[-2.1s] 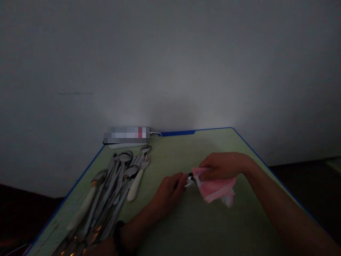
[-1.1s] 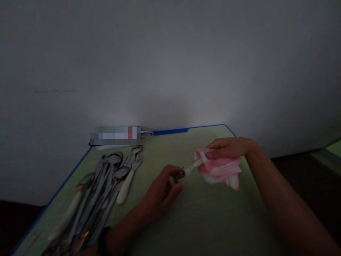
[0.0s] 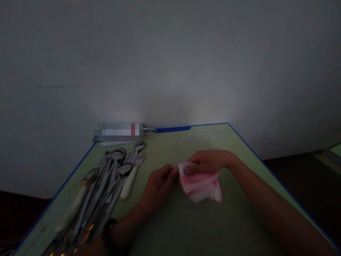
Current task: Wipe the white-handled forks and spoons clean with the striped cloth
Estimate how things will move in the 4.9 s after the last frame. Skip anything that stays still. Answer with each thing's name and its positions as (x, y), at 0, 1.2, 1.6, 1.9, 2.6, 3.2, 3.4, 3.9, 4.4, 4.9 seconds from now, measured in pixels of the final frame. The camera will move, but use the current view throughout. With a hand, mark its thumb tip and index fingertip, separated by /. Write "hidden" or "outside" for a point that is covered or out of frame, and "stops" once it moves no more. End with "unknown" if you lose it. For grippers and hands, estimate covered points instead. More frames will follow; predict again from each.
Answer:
pink and white striped cloth: (201, 183) (213, 180) (203, 187) (214, 172) (211, 176) (201, 184) (206, 179) (200, 188) (211, 177) (188, 179)
white-handled fork: hidden (188, 176) (190, 171) (191, 167) (189, 171) (185, 171) (184, 171) (186, 170) (188, 169) (168, 160)
left hand: (179, 171)/(178, 182) (184, 173)/(183, 186) (184, 172)/(186, 184) (181, 169)/(183, 181) (186, 178)/(185, 175) (185, 175)/(185, 189) (182, 171)/(182, 185) (184, 175)/(183, 187) (179, 168)/(181, 179) (172, 161)/(174, 159)
right hand: (188, 177)/(197, 179) (200, 175)/(204, 178) (188, 184)/(196, 185) (205, 171)/(204, 173) (202, 171)/(203, 168) (189, 174)/(192, 175) (196, 174)/(200, 173) (187, 177)/(190, 180) (200, 170)/(204, 174) (181, 166)/(182, 172)

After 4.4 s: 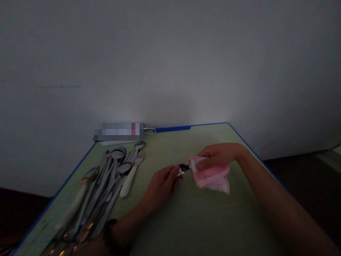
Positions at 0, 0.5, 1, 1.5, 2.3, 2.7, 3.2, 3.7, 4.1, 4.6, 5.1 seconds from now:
pink and white striped cloth: (210, 176) (187, 178) (191, 170) (187, 143) (182, 146) (176, 152) (182, 152) (187, 152) (176, 152) (177, 150) (178, 147)
white-handled fork: (188, 168) (168, 159) (168, 165) (164, 161) (179, 160) (177, 166) (176, 158) (178, 158) (180, 160) (182, 164) (182, 164)
left hand: (179, 167)/(181, 178) (171, 160)/(174, 157) (178, 164)/(178, 161) (167, 159)/(172, 160) (181, 163)/(184, 172) (181, 167)/(181, 180) (177, 162)/(179, 171) (177, 166)/(179, 174) (181, 169)/(181, 179) (183, 171)/(187, 173) (184, 172)/(185, 181)
right hand: (200, 169)/(204, 172) (180, 164)/(182, 171) (187, 158)/(186, 164) (193, 139)/(187, 141) (190, 141)/(182, 148) (183, 146)/(182, 156) unknown

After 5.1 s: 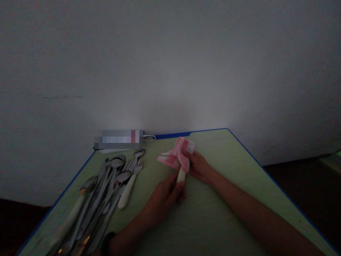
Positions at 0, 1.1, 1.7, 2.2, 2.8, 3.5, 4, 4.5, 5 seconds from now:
pink and white striped cloth: (178, 154) (188, 150) (184, 148) (183, 150) (189, 143) (187, 152) (181, 158) (184, 153) (187, 151)
white-handled fork: (182, 173) (186, 165) (185, 164) (185, 169) (179, 163) (182, 165) (184, 173) (186, 171) (190, 167)
left hand: (184, 182)/(185, 190) (181, 178)/(185, 187) (183, 182)/(183, 199) (186, 184)/(187, 188) (180, 177)/(183, 179) (184, 180)/(185, 189) (185, 184)/(188, 184) (186, 186)/(189, 183) (186, 187)/(190, 194)
right hand: (184, 151)/(180, 152) (198, 141)/(193, 146) (188, 147)/(186, 146) (188, 149)/(184, 152) (195, 144)/(190, 142) (192, 145)/(185, 146) (186, 152)/(183, 154) (193, 143)/(187, 150) (193, 142)/(188, 146)

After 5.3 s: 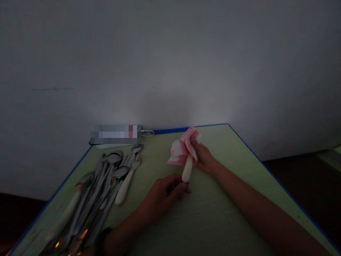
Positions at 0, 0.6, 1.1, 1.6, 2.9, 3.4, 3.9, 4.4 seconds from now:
pink and white striped cloth: (185, 147) (184, 148) (183, 148) (180, 149) (180, 152) (188, 151) (187, 159) (188, 158)
white-handled fork: (189, 164) (188, 166) (184, 166) (184, 168) (183, 160) (170, 155) (168, 152) (166, 150)
left hand: (185, 185)/(189, 191) (185, 185)/(187, 192) (181, 180)/(179, 165) (182, 183)/(187, 182) (181, 182)/(186, 179) (172, 171)/(175, 166) (170, 169)/(173, 165) (168, 168)/(171, 163)
right hand: (192, 138)/(187, 142) (191, 139)/(186, 144) (188, 148)/(186, 145) (187, 141)/(183, 145) (189, 142)/(181, 148) (204, 133)/(201, 130) (198, 158)/(199, 157) (199, 166)/(198, 161)

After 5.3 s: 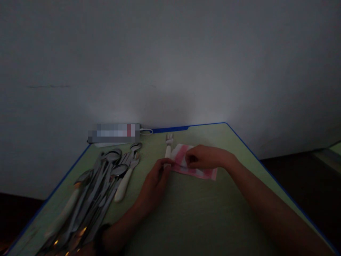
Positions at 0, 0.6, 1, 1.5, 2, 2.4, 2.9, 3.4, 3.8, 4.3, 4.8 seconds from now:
pink and white striped cloth: (192, 164) (192, 154) (197, 155) (203, 165) (199, 174) (195, 163) (190, 168) (183, 167) (187, 179) (186, 180) (190, 174)
white-handled fork: (168, 151) (165, 149) (165, 149) (165, 150) (170, 152) (168, 150) (159, 147) (158, 148) (157, 148) (155, 148) (162, 150)
left hand: (170, 167)/(174, 164) (166, 165)/(170, 162) (168, 166)/(170, 163) (166, 166)/(170, 164) (169, 168)/(173, 167) (167, 167)/(171, 165) (161, 163)/(163, 160) (160, 162)/(162, 159) (160, 162)/(162, 159) (159, 162)/(160, 158) (163, 164)/(166, 162)
right hand: (192, 166)/(191, 166) (198, 134)/(197, 134) (204, 127)/(202, 123) (217, 140)/(213, 136) (201, 148)/(202, 146) (205, 152)/(211, 145) (196, 167)/(194, 164) (191, 187)/(193, 181) (173, 165)/(179, 162) (169, 166)/(174, 164) (187, 164)/(192, 158)

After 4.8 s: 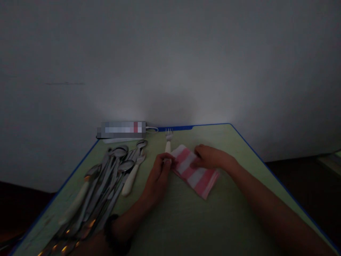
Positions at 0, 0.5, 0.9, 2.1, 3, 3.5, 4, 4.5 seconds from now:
pink and white striped cloth: (195, 171) (193, 148) (184, 148) hidden (174, 152) (178, 147) (176, 150) (174, 148)
white-handled fork: (168, 147) (179, 151) hidden (181, 157) (176, 175) (173, 170) (180, 169) (176, 167)
left hand: (169, 161)/(172, 159) (178, 169)/(183, 171) (180, 174)/(186, 177) (179, 176)/(184, 180) (182, 177)/(182, 173) (178, 168)/(177, 167) (183, 176)/(182, 179) (180, 171)/(180, 178)
right hand: (192, 162)/(196, 157) (197, 134)/(190, 139) (185, 149)/(186, 138) unknown

